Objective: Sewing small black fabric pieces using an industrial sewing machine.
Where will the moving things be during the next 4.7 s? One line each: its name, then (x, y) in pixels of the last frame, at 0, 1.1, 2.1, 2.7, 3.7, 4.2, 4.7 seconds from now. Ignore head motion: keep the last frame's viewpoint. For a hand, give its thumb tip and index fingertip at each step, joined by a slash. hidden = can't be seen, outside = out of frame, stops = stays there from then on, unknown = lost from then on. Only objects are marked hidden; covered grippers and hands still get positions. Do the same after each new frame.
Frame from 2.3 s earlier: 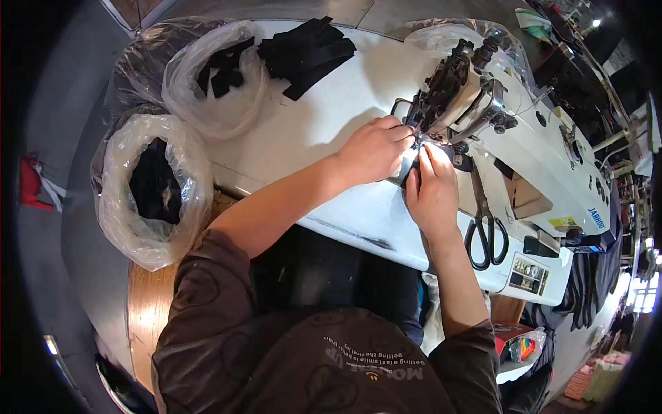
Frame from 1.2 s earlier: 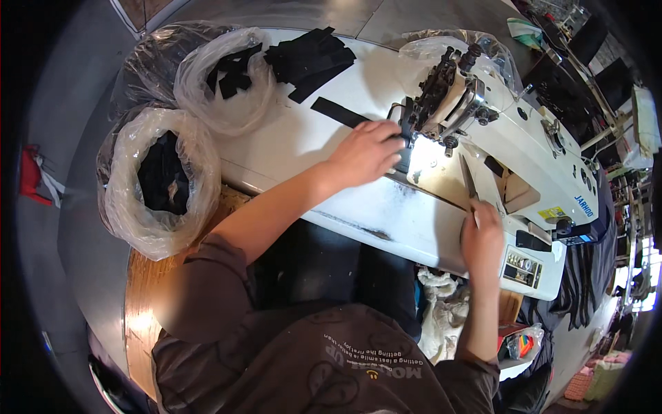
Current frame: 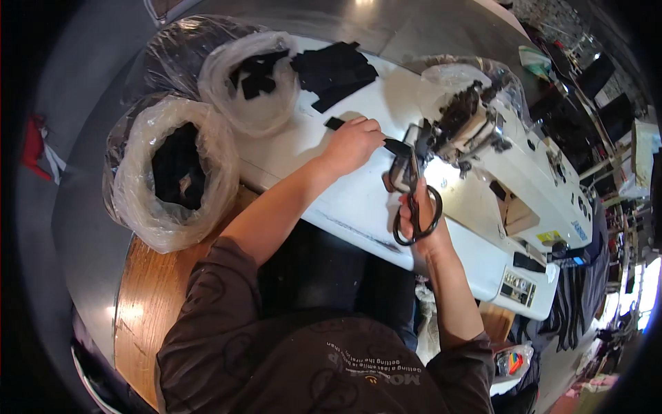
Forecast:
large black-handled scissors: (415, 193) (484, 238) stops
left hand: (378, 147)/(382, 143) (404, 184)/(408, 177) (410, 181)/(408, 176) (403, 178)/(408, 174) (397, 184)/(405, 179) (394, 180)/(410, 170) (402, 171)/(412, 165)
right hand: (425, 180)/(401, 206) (413, 205)/(415, 190) (424, 189)/(425, 185) (421, 196)/(422, 185) (426, 198)/(424, 186) (425, 192)/(424, 178) (427, 190)/(427, 178)

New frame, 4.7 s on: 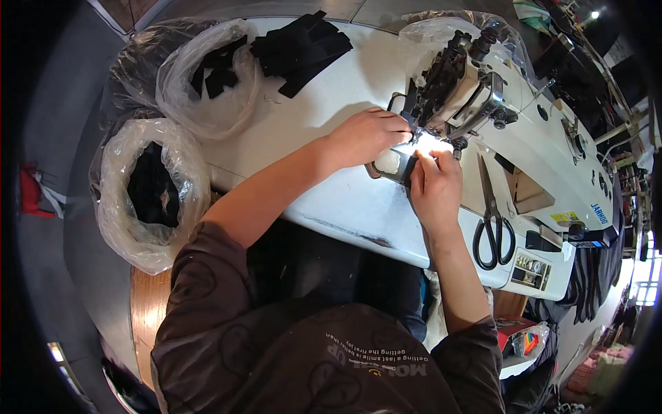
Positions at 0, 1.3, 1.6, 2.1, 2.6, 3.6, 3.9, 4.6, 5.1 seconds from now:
black fabric strip: (411, 113) (368, 114) (363, 122) (391, 195) (400, 169) (406, 136) (397, 140) (407, 138) (408, 133)
small black fabric piece: hidden hidden hidden hidden hidden (175, 178) (158, 190) (125, 132) (408, 150)
left hand: (389, 145)/(401, 137) (391, 148)/(406, 139) (388, 149)/(402, 141) (390, 174)/(398, 166) (398, 161)/(403, 137) (185, 184)/(176, 181) (165, 187)/(159, 193) (119, 149)/(118, 133) (390, 162)/(403, 156)
right hand: (420, 165)/(418, 151) (421, 166)/(416, 149) (422, 164)/(418, 149) (412, 167)/(413, 155) (408, 172)/(414, 154) (419, 157)/(423, 143) (408, 160)/(413, 147) (409, 163)/(416, 149) (416, 166)/(417, 150)

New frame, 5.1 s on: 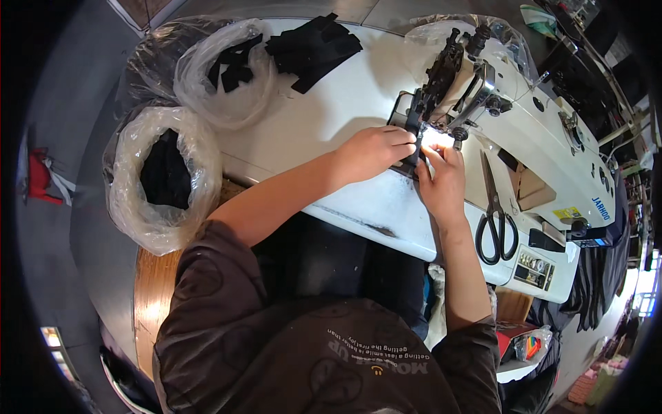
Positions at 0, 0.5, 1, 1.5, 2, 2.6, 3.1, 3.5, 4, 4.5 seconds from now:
black fabric strip: (414, 127) (414, 124) (415, 121) (415, 119) (416, 109) stops
black fabric strip: hidden hidden hidden hidden hidden hidden (253, 80) (364, 188) (432, 182) (433, 172)
small black fabric square: hidden hidden hidden hidden hidden hidden hidden hidden (503, 154) (479, 168)
left hand: (397, 156)/(410, 151) (394, 164)/(408, 157) (403, 168)/(409, 157) (405, 165)/(405, 157) (409, 148)/(411, 141) (382, 134)/(386, 124) (250, 100)/(249, 97) (353, 160)/(354, 152) (401, 167)/(409, 152) (425, 188)/(429, 169)
right hand: (422, 162)/(424, 146) (427, 160)/(424, 148) (421, 166)/(424, 155) (416, 168)/(419, 154) (420, 162)/(420, 151) (432, 163)/(432, 157) (429, 157)/(428, 154) (366, 179)/(377, 147) (496, 170)/(497, 162) (491, 180)/(493, 165)

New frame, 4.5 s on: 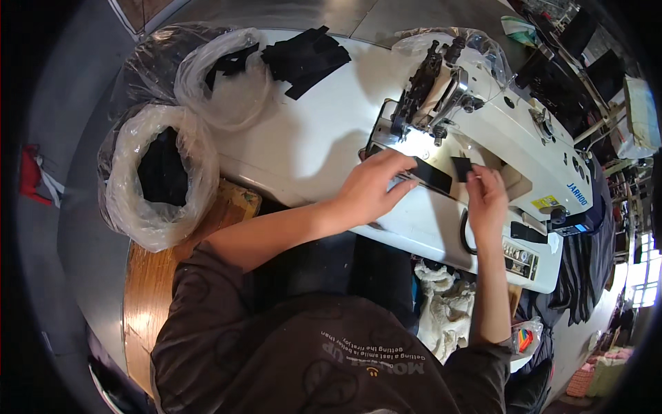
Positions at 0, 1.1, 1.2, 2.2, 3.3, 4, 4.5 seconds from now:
black fabric strip: (419, 171) (400, 154) (399, 154) (407, 148) (395, 146) (409, 135) (409, 130)
small black fabric square: (461, 169) (402, 170) (402, 170) (401, 160) (403, 158) (407, 145) (409, 136)
left hand: (412, 185)/(415, 169) (387, 182)/(394, 168) (387, 182)/(394, 167) (382, 167)/(391, 159) (388, 181)/(394, 158) (385, 160)/(395, 146) (387, 145)/(399, 132)
right hand: (472, 179)/(475, 165) (409, 186)/(406, 167) (409, 187)/(407, 167) (412, 180)/(406, 161) (413, 179)/(407, 161) (413, 165)/(412, 148) (413, 162)/(415, 145)

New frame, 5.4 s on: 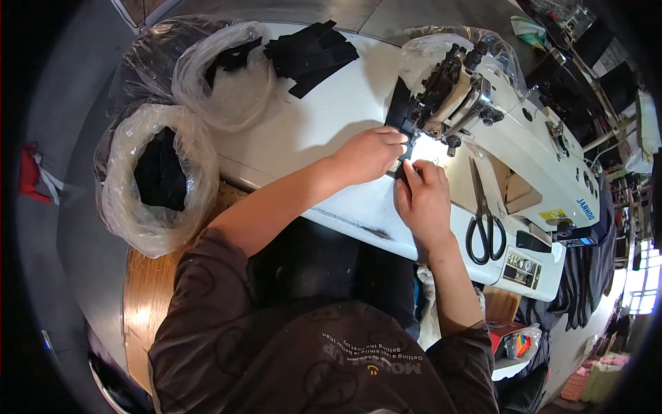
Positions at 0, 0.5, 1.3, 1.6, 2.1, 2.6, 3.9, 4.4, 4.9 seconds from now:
large black-handled scissors: (482, 214) (481, 219) (406, 170) (469, 221) (490, 213) stops
black fabric strip: (398, 105) (337, 111) (317, 106) (302, 15) (308, 33) hidden hidden hidden hidden
black fabric strip: (408, 150) (394, 129) (394, 129) (394, 129) (394, 129) (408, 129) (410, 122) stops
left hand: (394, 155)/(400, 148) (389, 143)/(388, 127) (366, 114)/(373, 108) (314, 38)/(316, 21) (337, 61)/(333, 42) (389, 152)/(396, 143) (398, 146)/(403, 140) (383, 154)/(393, 150) (385, 156)/(392, 152)
right hand: (406, 184)/(407, 167) (485, 256)/(492, 226) (411, 154)/(398, 184) (461, 229)/(469, 222) (423, 188)/(422, 177) (405, 177)/(404, 160) (409, 166)/(409, 154) (413, 167)/(410, 155) (417, 166)/(413, 154)

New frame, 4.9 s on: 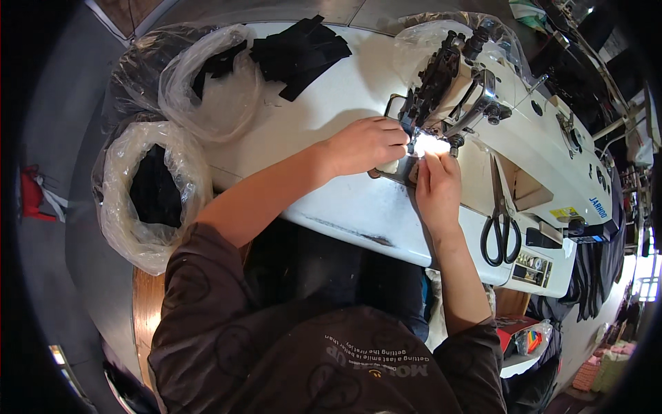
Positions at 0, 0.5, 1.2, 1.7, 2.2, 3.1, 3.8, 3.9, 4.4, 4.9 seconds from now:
black fabric strip: (408, 122) (405, 116) (403, 116) (360, 137) (363, 120) (387, 204) (391, 149) (381, 149) (381, 156) (398, 159)
small black fabric piece: hidden hidden hidden hidden hidden hidden hidden hidden (170, 175) (183, 134)
left hand: (386, 156)/(393, 152) (378, 162)/(398, 148) (381, 154)/(397, 143) (387, 160)/(398, 151) (388, 151)/(403, 140) (387, 178)/(391, 157) (389, 177)/(390, 158) (378, 202)/(376, 189) (180, 187)/(179, 184) (177, 152)/(177, 141)
right hand: (420, 165)/(415, 153) (420, 169)/(412, 152) (421, 165)/(415, 149) (422, 170)/(413, 155) (422, 167)/(412, 149) (407, 169)/(413, 153) (406, 166)/(412, 150) (405, 165)/(409, 149) (417, 160)/(424, 146) (407, 166)/(414, 152)

